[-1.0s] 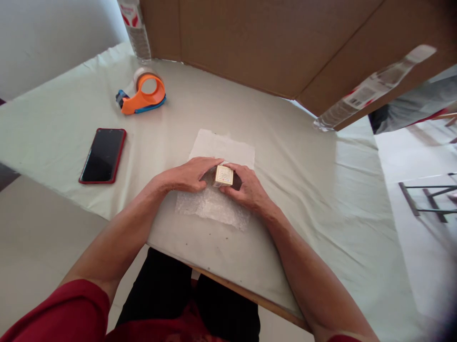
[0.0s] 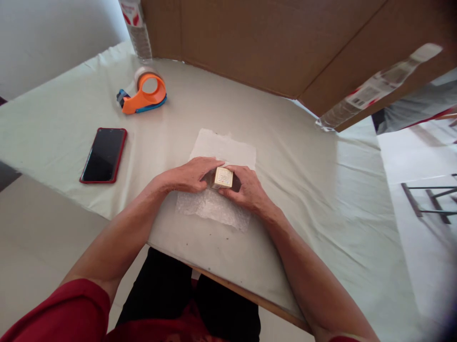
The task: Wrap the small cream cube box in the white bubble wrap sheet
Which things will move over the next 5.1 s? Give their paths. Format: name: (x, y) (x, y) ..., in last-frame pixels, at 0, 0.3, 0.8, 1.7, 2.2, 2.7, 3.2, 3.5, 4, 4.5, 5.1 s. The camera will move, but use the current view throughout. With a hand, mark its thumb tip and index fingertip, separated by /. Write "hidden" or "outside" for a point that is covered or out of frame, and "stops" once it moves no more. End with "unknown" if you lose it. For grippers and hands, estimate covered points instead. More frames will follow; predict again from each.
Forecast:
small cream cube box: (224, 178) (224, 178) (224, 178) (223, 178) (222, 178) (222, 178) (222, 178) (224, 176) (223, 194) (221, 204) (222, 205)
white bubble wrap sheet: (217, 181) (217, 181) (217, 181) (217, 181) (217, 181) (217, 181) (222, 179) (225, 177) (227, 187) stops
left hand: (204, 182)/(227, 168) (204, 181)/(228, 169) (203, 181)/(227, 169) (204, 181)/(228, 168) (204, 183)/(228, 169) (204, 174)/(218, 159) (209, 205)/(212, 197) (215, 188)/(216, 190) (214, 203)/(215, 205) (218, 205)/(215, 208) (219, 201)/(213, 206)
right hand: (219, 188)/(219, 169) (218, 188)/(219, 170) (218, 188)/(219, 169) (217, 189)/(220, 168) (218, 187)/(219, 167) (228, 193)/(227, 178) (236, 203)/(232, 207) (234, 179)/(229, 168) (225, 202)/(216, 192) (234, 215)/(235, 209) (231, 204)/(237, 209)

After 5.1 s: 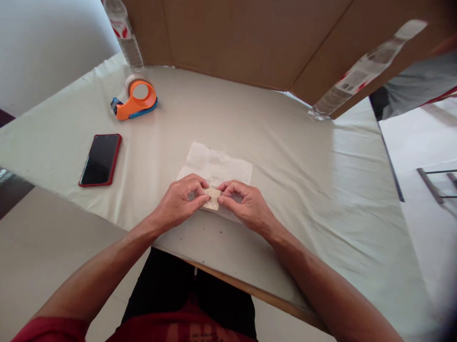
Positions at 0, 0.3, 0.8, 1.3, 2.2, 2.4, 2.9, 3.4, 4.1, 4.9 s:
small cream cube box: (212, 199) (212, 200) (206, 204) (204, 194) hidden hidden hidden (215, 201) (219, 206) (220, 207)
white bubble wrap sheet: (216, 181) (217, 185) (218, 182) (213, 177) (214, 176) (215, 174) (222, 173) (227, 188) stops
left hand: (208, 195)/(202, 200) (209, 195)/(203, 201) (210, 193)/(207, 189) (186, 187)/(186, 180) (189, 191)/(184, 189) (191, 191)/(187, 189) (201, 197)/(205, 198) (204, 201)/(211, 194) (210, 207)/(218, 200) (212, 206)/(217, 199)
right hand: (220, 197)/(227, 201) (220, 196)/(227, 202) (211, 208)/(209, 211) (202, 207)/(202, 199) (197, 206)/(202, 201) (198, 207)/(203, 198) (206, 208)/(198, 195) (257, 221)/(258, 210) (245, 210)/(257, 185) (232, 205)/(235, 199)

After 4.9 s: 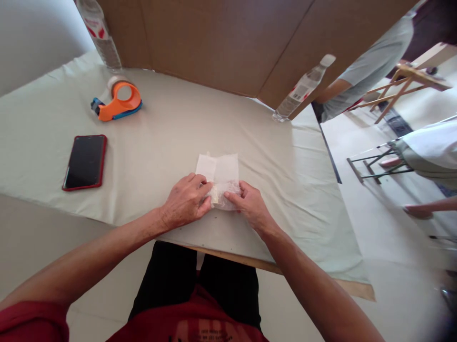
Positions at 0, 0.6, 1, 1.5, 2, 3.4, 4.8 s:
small cream cube box: (214, 196) (212, 196) (209, 198) (210, 197) (210, 196) (212, 197) (210, 175)
white bubble wrap sheet: (218, 181) (210, 179) (208, 178) (209, 179) (209, 180) (212, 187) (211, 168)
left hand: (208, 195)/(210, 189) (207, 195)/(209, 191) (206, 198)/(208, 172) (208, 193)/(210, 169) (208, 191)/(210, 186) (204, 190)/(198, 170) (207, 168)/(203, 163)
right hand: (225, 191)/(225, 187) (214, 183)/(214, 183) (216, 196)/(206, 177) (223, 178)/(219, 175) (220, 169)/(221, 165) (215, 187)/(211, 186) (216, 161)/(218, 152)

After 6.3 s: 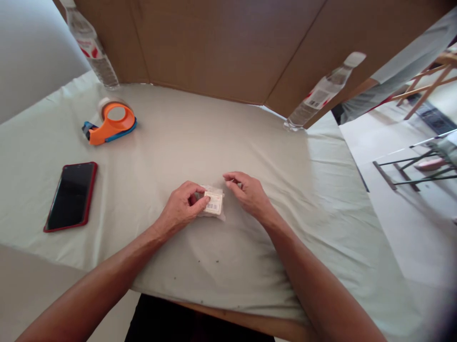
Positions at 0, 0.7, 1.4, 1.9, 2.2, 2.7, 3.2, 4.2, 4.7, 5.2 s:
small cream cube box: (213, 202) (213, 203) (213, 203) (213, 203) (209, 204) (205, 205) (213, 196) (211, 193) (208, 197) (207, 199)
white bubble wrap sheet: (212, 201) (213, 203) (213, 204) (213, 204) (208, 205) (204, 206) (211, 196) (208, 192) (207, 196) (208, 199)
left hand: (206, 198)/(207, 195) (206, 200)/(206, 197) (207, 199)/(205, 197) (207, 199)/(204, 196) (207, 199)/(207, 193) (205, 198)/(205, 199) (201, 197)/(203, 188) (195, 192)/(197, 182) (200, 194)/(198, 177) (203, 202)/(197, 173)
right hand: (227, 182)/(220, 178) (213, 186)/(214, 186) (213, 190)/(211, 192) (219, 189)/(208, 190) (224, 201)/(210, 198) (220, 210)/(206, 197) (219, 199)/(206, 180) (216, 201)/(204, 174) (210, 202)/(201, 181) (217, 192)/(211, 182)

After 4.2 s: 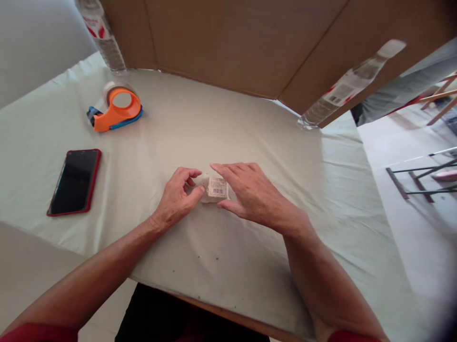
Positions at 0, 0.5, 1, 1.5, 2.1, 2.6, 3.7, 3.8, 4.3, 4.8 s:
small cream cube box: (218, 189) (215, 193) (213, 195) (214, 197) (216, 204) (216, 205) (209, 215) stops
white bubble wrap sheet: (214, 188) (212, 192) (213, 195) (214, 197) (214, 203) (216, 202) (216, 198) (216, 198) (212, 196) (213, 186)
left hand: (200, 187)/(202, 176) (205, 189)/(203, 171) (208, 197)/(203, 167) (210, 204)/(208, 171) (209, 210)/(217, 171) (208, 211)/(220, 171) (211, 202)/(214, 191) (208, 197)/(212, 187) (198, 184)/(204, 176) (195, 180)/(193, 172)
right hand: (221, 197)/(211, 169) (215, 198)/(207, 176) (223, 188)/(217, 178) (215, 180)/(215, 188) (218, 199)/(218, 199) (224, 178)/(223, 186) (237, 155)/(235, 165) (247, 150)/(243, 159) (221, 178)/(224, 185) (236, 166)/(238, 166)

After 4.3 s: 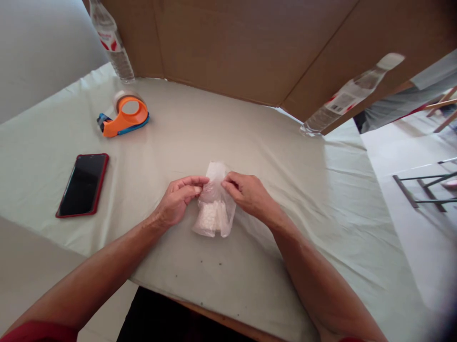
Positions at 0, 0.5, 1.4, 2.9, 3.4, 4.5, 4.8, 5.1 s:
small cream cube box: (211, 216) (211, 216) (211, 216) (277, 204) stops
white bubble wrap sheet: (215, 201) (216, 191) (212, 186) (210, 200) (209, 199) stops
left hand: (201, 189)/(207, 181) (198, 185)/(197, 177) (177, 175)/(176, 165) (215, 230)/(216, 192) (212, 231)/(219, 193) (196, 191)/(199, 174) stops
right hand: (224, 183)/(226, 191) (238, 171)/(240, 172) (228, 212)/(227, 213) (276, 208)/(275, 191) (205, 203)/(202, 183) (218, 194)/(219, 176) stops

